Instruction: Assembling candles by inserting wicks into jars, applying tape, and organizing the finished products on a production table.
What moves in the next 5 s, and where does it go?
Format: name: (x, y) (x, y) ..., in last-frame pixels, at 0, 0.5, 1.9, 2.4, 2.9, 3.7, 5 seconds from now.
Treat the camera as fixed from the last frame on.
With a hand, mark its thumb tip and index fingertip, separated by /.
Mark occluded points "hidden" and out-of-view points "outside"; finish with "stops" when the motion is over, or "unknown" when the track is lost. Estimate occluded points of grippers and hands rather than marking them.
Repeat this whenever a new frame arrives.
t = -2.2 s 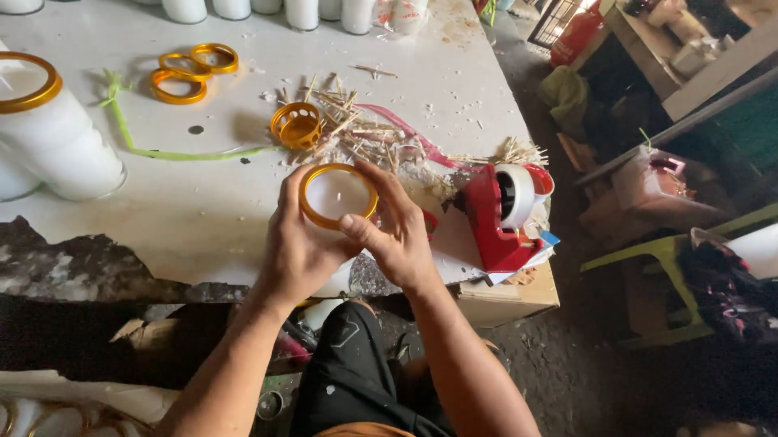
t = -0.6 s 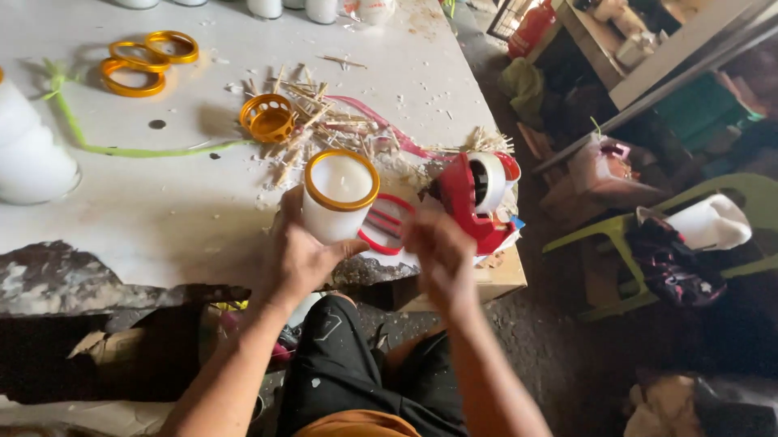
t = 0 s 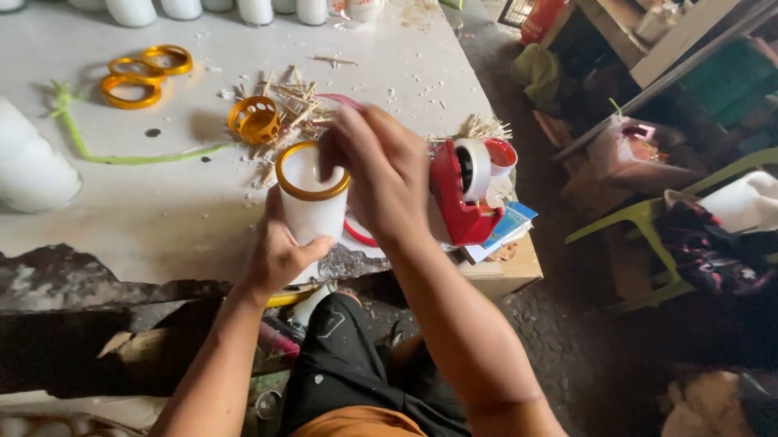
white candle jar with gold rim: (314, 198) (316, 189) (316, 189) (316, 189) (316, 187) (324, 175) (310, 200)
left hand: (335, 235)/(304, 180) (354, 264)/(292, 206) (488, 234)/(496, 249) (323, 228)/(320, 230) (279, 166)/(281, 174) (357, 192)/(283, 139) (328, 241)/(303, 156)
right hand: (338, 124)/(327, 165) (543, 214)/(541, 206) (487, 360)/(499, 333) (480, 273)/(491, 263) (435, 243)/(442, 234) (404, 295)/(412, 297) (342, 200)/(349, 179)

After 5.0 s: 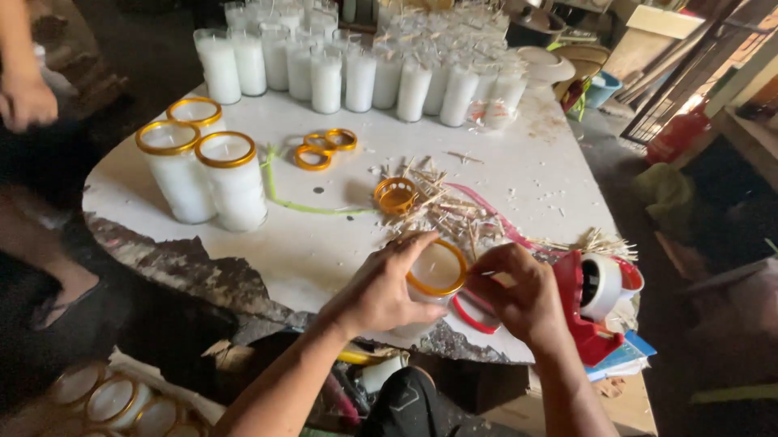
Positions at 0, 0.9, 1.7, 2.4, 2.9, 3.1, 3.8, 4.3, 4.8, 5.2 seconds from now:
white candle jar with gold rim: (434, 277) (410, 258) (409, 264) (405, 267) (309, 290) (197, 256) (116, 172) (115, 154) stops
left hand: (442, 318)/(440, 240) (406, 305)/(395, 248) (420, 288)/(389, 219) (441, 297)/(398, 232) (354, 309)/(293, 249) (235, 245)/(142, 225) (124, 171)/(66, 162) (190, 199)/(76, 168) (182, 190)/(90, 163) (225, 207)/(122, 158)
right hand: (462, 284)/(473, 268) (456, 251)/(449, 241) (450, 251)/(443, 238) (436, 260)/(428, 247) (421, 274)/(411, 272) (417, 278)/(411, 273) (412, 278)/(406, 275) (409, 283)/(403, 280) (405, 286)/(400, 282) (400, 286)/(396, 282)

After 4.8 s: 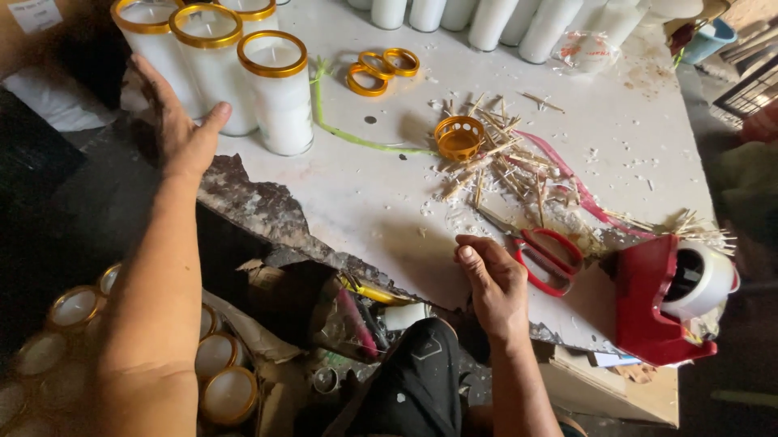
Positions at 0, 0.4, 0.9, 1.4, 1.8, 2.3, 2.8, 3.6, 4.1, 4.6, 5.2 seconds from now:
white candle in plain glass jar: hidden hidden hidden hidden hidden (500, 24) (488, 39) (495, 192) (497, 211) (494, 216) (492, 215)
red-handled scissors: (535, 250) (535, 250) (535, 250) (535, 250) (535, 250) (535, 250) (535, 250) (532, 242) (577, 244) (615, 270) (576, 256)
wooden wick-holder stick: hidden hidden hidden hidden hidden hidden hidden (526, 156) (530, 197) (526, 194) (543, 170)
left hand: (228, 106)/(133, 61) (275, 132)/(165, 58) (309, 113)/(217, 45) (278, 117)/(204, 63) (394, 124)/(376, 54) (491, 37)/outside (494, 28)/(482, 10) (481, 192)/(479, 163) (501, 270)/(480, 168) (502, 266)/(490, 174) (500, 261)/(487, 179)
right hand: (464, 251)/(457, 243) (460, 250)/(453, 242) (462, 250)/(455, 241) (458, 248)/(451, 242) (490, 271)/(489, 258) (487, 281)/(478, 286) (467, 288)/(468, 285) (555, 256)/(546, 230) (567, 258)/(583, 220) (618, 294)/(612, 241) (574, 281)/(579, 228)

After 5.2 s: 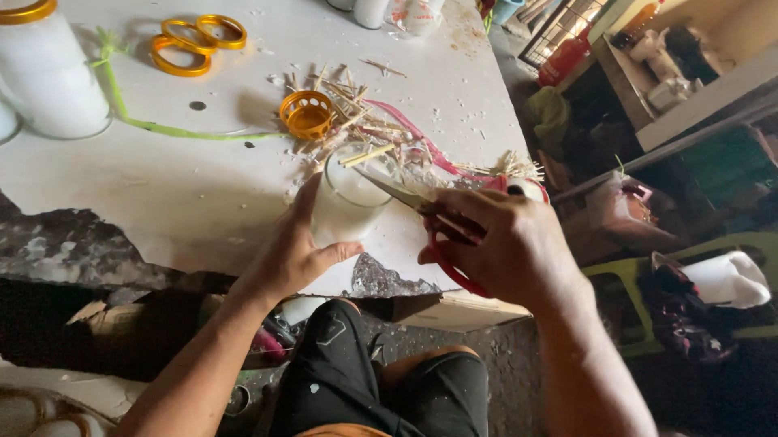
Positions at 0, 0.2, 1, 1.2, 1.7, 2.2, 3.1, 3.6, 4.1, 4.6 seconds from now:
white candle in plain glass jar: (351, 197) (352, 198) (348, 195) (341, 192) (306, 189) (330, 189) (311, 192) (227, 178) (256, 205) (264, 179)
red-handled scissors: (435, 218) (426, 206) (411, 230) (406, 222) (428, 218) (409, 215) stops
red tape dispenser: (520, 191) (520, 191) (520, 191) (520, 191) (520, 191) (520, 191) (515, 221) (482, 224) (440, 216) (484, 199)
wooden wick-holder stick: (367, 155) (340, 155) (340, 155) hidden hidden hidden hidden hidden hidden hidden
left hand: (368, 242)/(337, 160) (365, 241)/(334, 159) (357, 246)/(322, 168) (348, 244)/(306, 156) (330, 247)/(308, 186) (342, 234)/(326, 169) (326, 241)/(285, 169) (242, 239)/(215, 209) (244, 220)/(236, 213) (289, 229)/(237, 179)
right hand: (434, 245)/(429, 195) (432, 233)/(421, 185) (401, 239)/(407, 209) (401, 230)/(411, 205) (437, 234)/(432, 217) (547, 220)/(551, 207) (497, 250)/(518, 238) (469, 257)/(508, 236) (431, 253)/(476, 230) (469, 222)/(509, 208)

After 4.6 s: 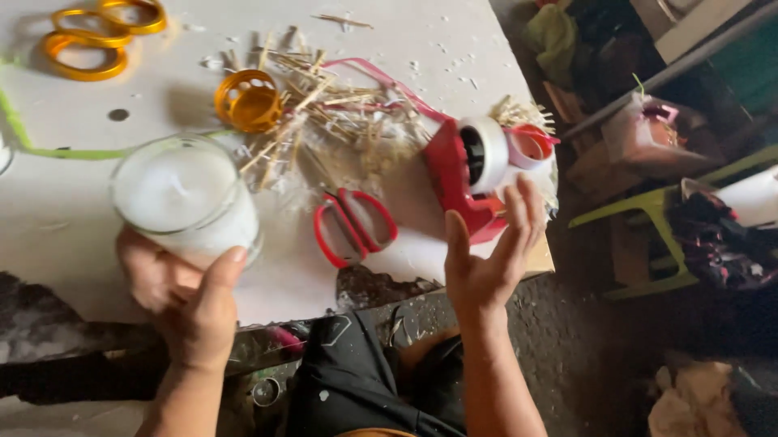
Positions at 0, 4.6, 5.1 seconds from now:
red tape dispenser: (469, 177) hidden (458, 197)
right hand: (452, 211)/(500, 187) (493, 428)/(499, 408) outside/(486, 419)

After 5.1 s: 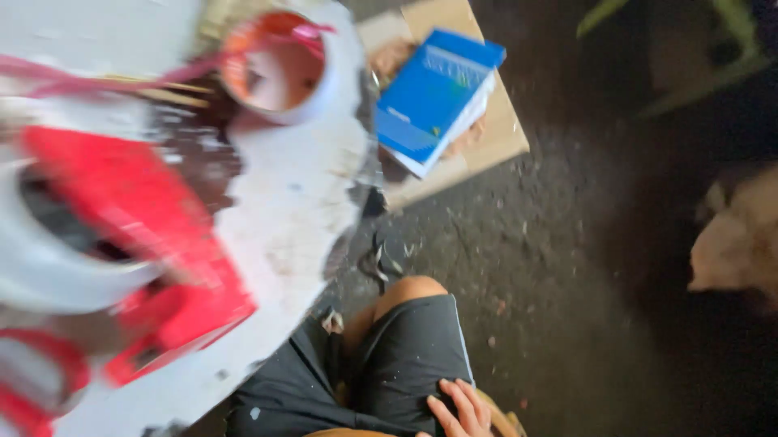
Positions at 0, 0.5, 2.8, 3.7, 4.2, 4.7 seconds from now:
white candle in plain glass jar: hidden outside (77, 326) outside outside outside
small white and orange tape roll: (282, 67) (282, 67) (282, 67) outside (157, 66) (128, 113)
pink plastic ribbon: (73, 83) (73, 83) (73, 83) (3, 75) hidden hidden
bundle of wooden sticks: (237, 18) (237, 18) (237, 18) outside outside outside
right hand: (424, 431)/(430, 397) (423, 413)/(434, 384) (241, 233)/(219, 191) outside (169, 79)/(155, 34) outside

